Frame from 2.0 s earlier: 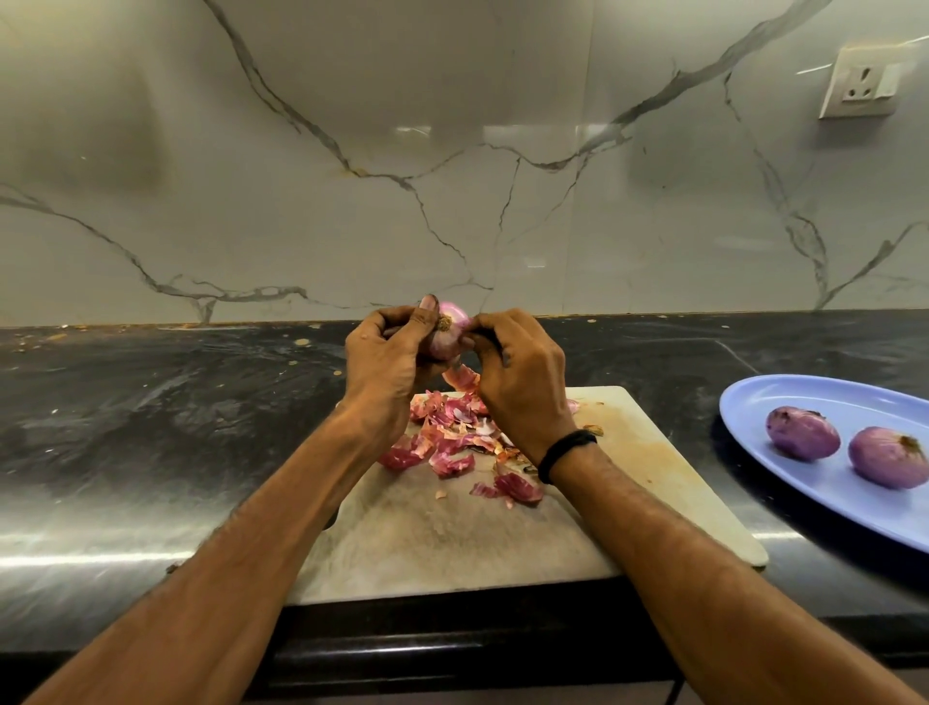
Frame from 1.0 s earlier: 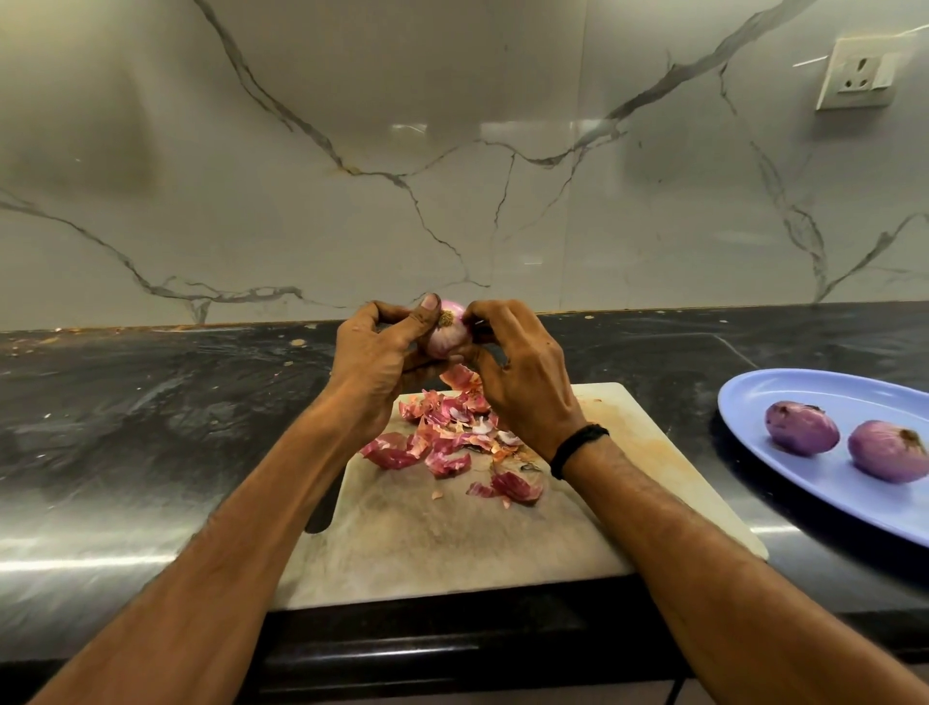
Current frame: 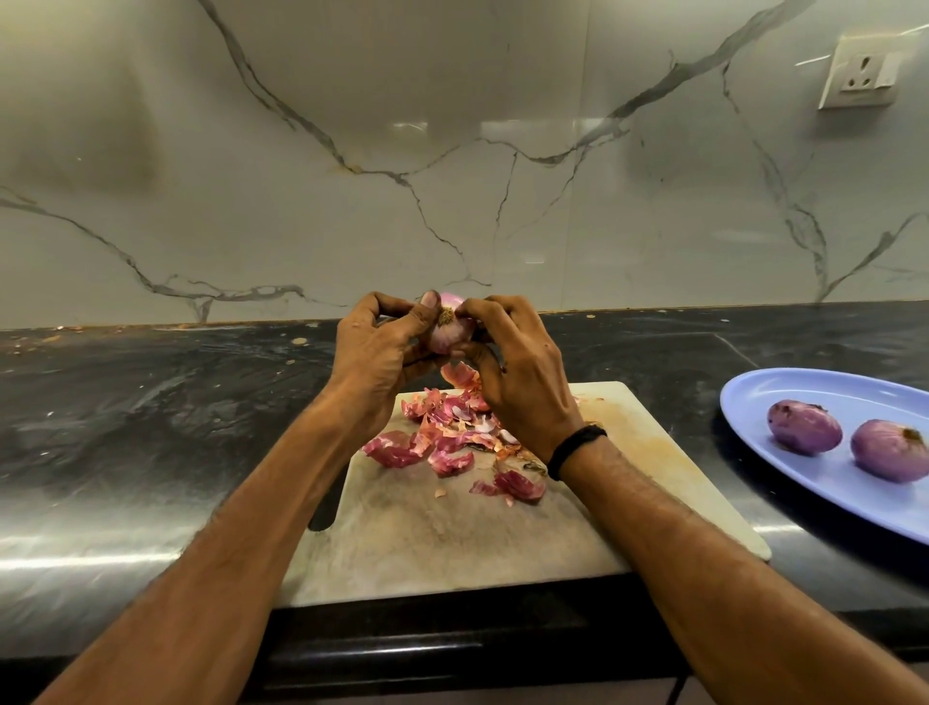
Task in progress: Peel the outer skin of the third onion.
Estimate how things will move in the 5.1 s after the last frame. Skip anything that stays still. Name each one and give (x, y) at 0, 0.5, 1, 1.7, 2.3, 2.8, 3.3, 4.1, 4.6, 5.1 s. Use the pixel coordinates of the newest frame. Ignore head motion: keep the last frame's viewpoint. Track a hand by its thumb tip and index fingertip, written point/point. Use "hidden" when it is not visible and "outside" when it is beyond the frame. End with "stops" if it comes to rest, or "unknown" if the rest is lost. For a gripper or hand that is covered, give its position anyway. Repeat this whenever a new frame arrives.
left hand: (431, 295)/(418, 308) (428, 291)/(420, 307) (435, 297)/(423, 306) (421, 290)/(420, 308) (418, 291)/(418, 304) (419, 291)/(420, 307) (416, 289)/(422, 307) (420, 291)/(425, 308) (416, 288)/(422, 309) (412, 290)/(415, 306)
right hand: (468, 342)/(464, 309) (468, 334)/(473, 308) (486, 325)/(481, 315) (481, 333)/(482, 319) (472, 332)/(473, 308) (451, 347)/(465, 314) (454, 347)/(465, 310) (457, 344)/(464, 311) (458, 343)/(463, 304) (466, 340)/(470, 333)

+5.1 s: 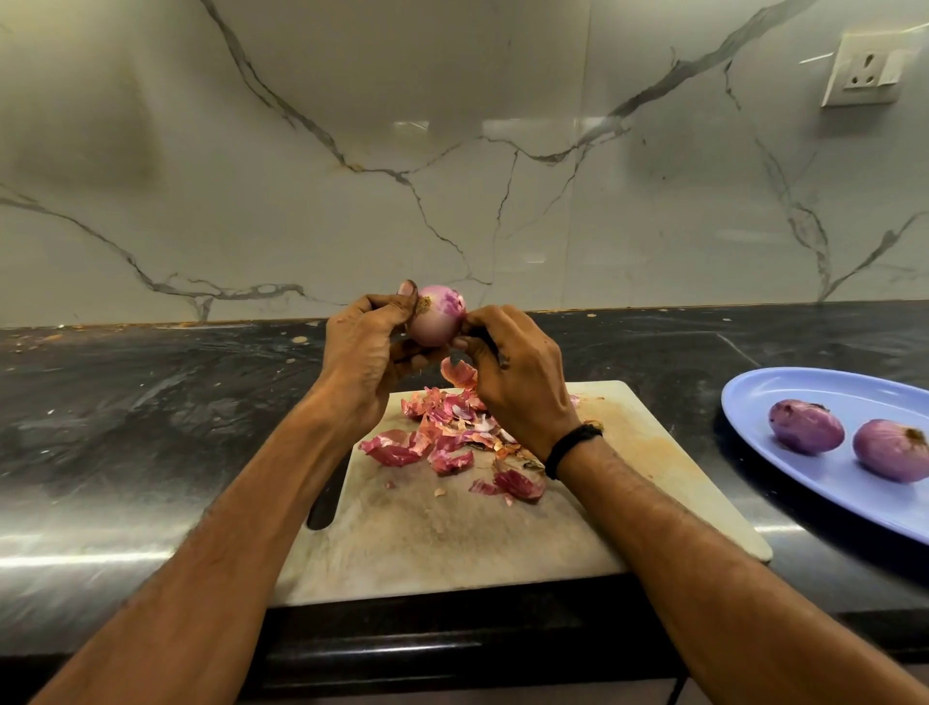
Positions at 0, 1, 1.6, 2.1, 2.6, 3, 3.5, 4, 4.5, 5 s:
red onion: (436, 315) (441, 322) (450, 290) (448, 304) (451, 301) stops
left hand: (412, 288)/(415, 305) (410, 304)/(432, 291) (424, 282)/(439, 259) (422, 295)/(434, 272) (422, 294)/(435, 270) (425, 282)/(442, 268) (427, 278)/(443, 260) (436, 285)/(444, 265) (446, 294)/(446, 272) (441, 287)/(440, 266)
right hand: (466, 339)/(470, 331) (466, 326)/(477, 323) (491, 305)/(484, 291) (512, 338)/(490, 335) (490, 326)/(476, 319) (473, 304)/(473, 291) (457, 311)/(475, 283) (470, 312)/(473, 286) (481, 313)/(478, 296) (474, 310)/(483, 285)

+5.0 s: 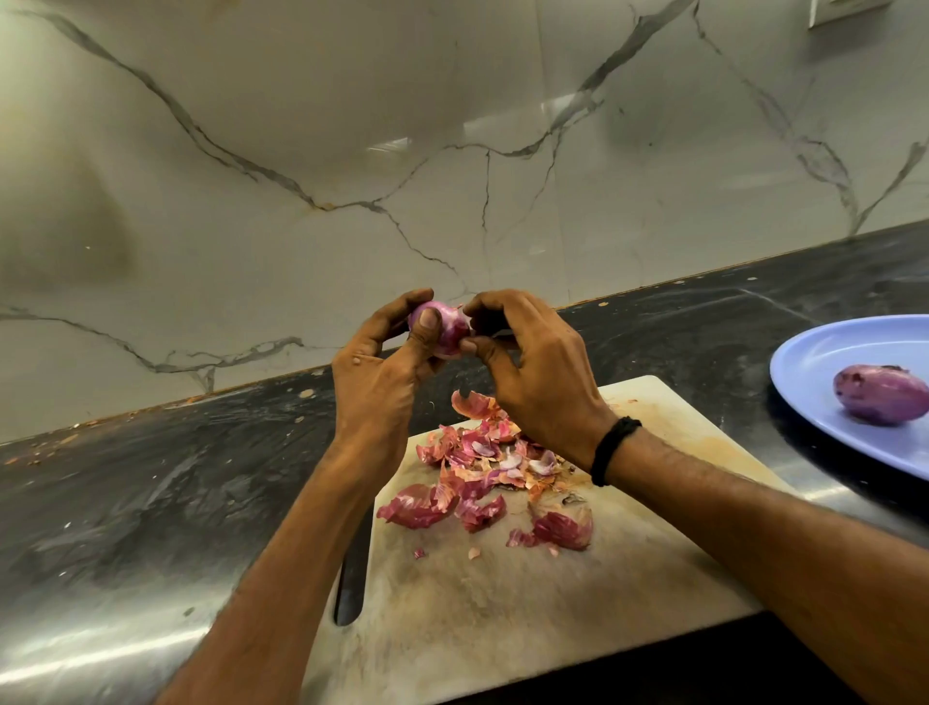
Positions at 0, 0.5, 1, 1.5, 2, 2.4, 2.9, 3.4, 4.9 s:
red onion: (440, 330) (444, 333) (439, 335) (422, 329) (434, 335) (438, 341) (441, 349) (432, 332) (465, 326)
left hand: (430, 324)/(425, 299) (437, 324)/(432, 301) (428, 318)/(422, 302) (400, 303)/(401, 304) (408, 305)/(420, 315) (411, 303)/(424, 325) (422, 309)/(427, 324) (399, 301)/(427, 325) (454, 330)/(438, 305)
right hand: (473, 339)/(476, 309) (482, 329)/(479, 320) (476, 342)/(476, 329) (481, 353)/(475, 340) (452, 358)/(462, 314) (450, 364)/(453, 312) (461, 361)/(459, 325) (448, 360)/(456, 314) (490, 308)/(466, 302)

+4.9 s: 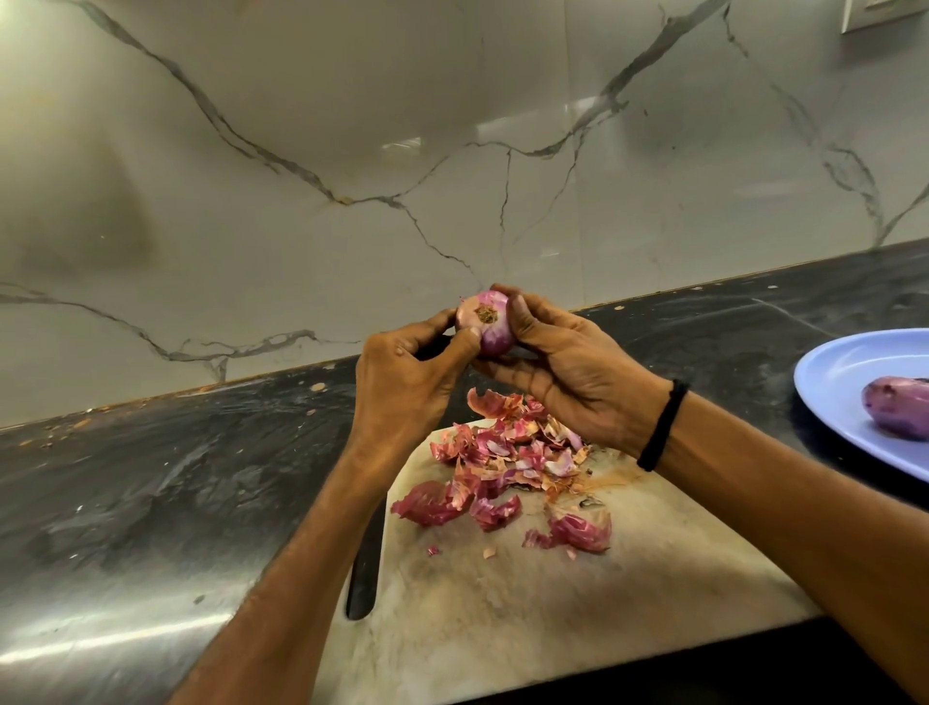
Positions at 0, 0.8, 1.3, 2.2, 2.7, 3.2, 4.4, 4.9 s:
red onion: (486, 323) (482, 331) (483, 341) (480, 340) (481, 347) (497, 331) (486, 341) (498, 333)
left hand: (475, 326)/(459, 301) (475, 330)/(468, 316) (488, 341)/(486, 333) (482, 332)/(480, 327) (472, 337)/(482, 332) (467, 335)/(463, 318) (473, 331)/(471, 339) (478, 324)/(468, 316)
right hand: (513, 305)/(487, 298) (504, 307)/(483, 298) (502, 320)/(484, 305) (495, 331)/(482, 303) (492, 345)/(479, 313) (507, 319)/(498, 299) (493, 345)/(484, 314) (503, 336)/(496, 305)

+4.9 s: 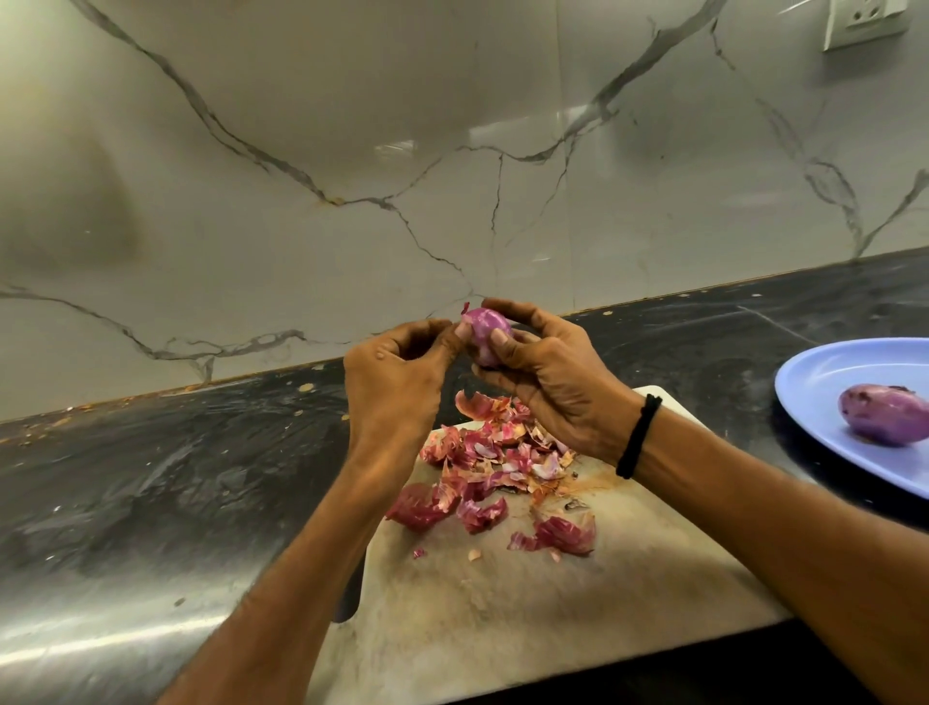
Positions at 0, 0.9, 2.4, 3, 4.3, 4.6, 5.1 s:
red onion: (486, 336) (470, 340) (482, 326) (476, 336) (476, 341) (476, 345) (470, 355)
left hand: (466, 327)/(457, 319) (442, 331)/(445, 343) (452, 318)/(452, 315) (455, 331)/(441, 319) (445, 329)/(451, 322) (447, 334)/(444, 327) (441, 343)/(429, 332)
right hand: (492, 340)/(485, 308) (479, 351)/(474, 313) (497, 332)/(478, 298) (485, 348)/(471, 309) (487, 356)/(471, 315) (484, 360)/(469, 319) (478, 371)/(461, 328)

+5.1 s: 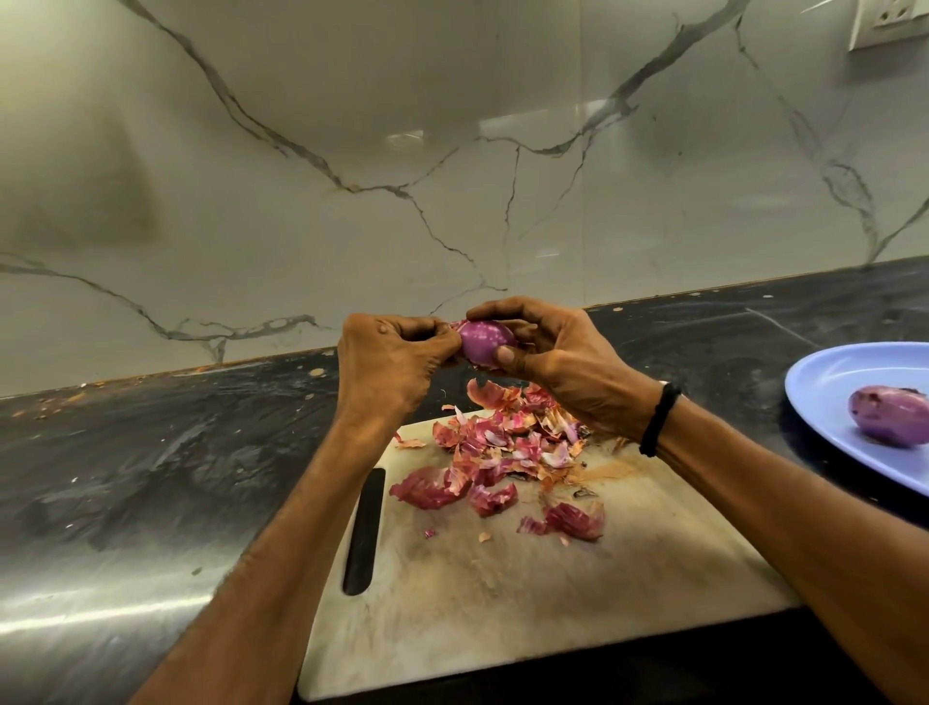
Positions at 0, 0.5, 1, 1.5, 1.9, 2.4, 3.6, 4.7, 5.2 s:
red onion: (486, 343) (504, 340) (506, 337) (498, 344) (496, 341) (509, 332) (510, 337) (501, 335) (497, 339)
left hand: (457, 330)/(445, 320) (467, 331)/(468, 318) (480, 330)/(474, 309) (453, 329)/(462, 324) (437, 346)/(454, 333) (481, 333)/(475, 315) (484, 328)/(479, 316) (438, 346)/(437, 365) (456, 399)/(460, 399)
right hand: (493, 359)/(478, 316) (482, 365)/(493, 304) (477, 367)/(489, 309) (476, 374)/(482, 318) (483, 369)/(484, 314) (481, 369)/(498, 298) (486, 363)/(504, 309) (493, 374)/(491, 314) (494, 384)/(487, 312)

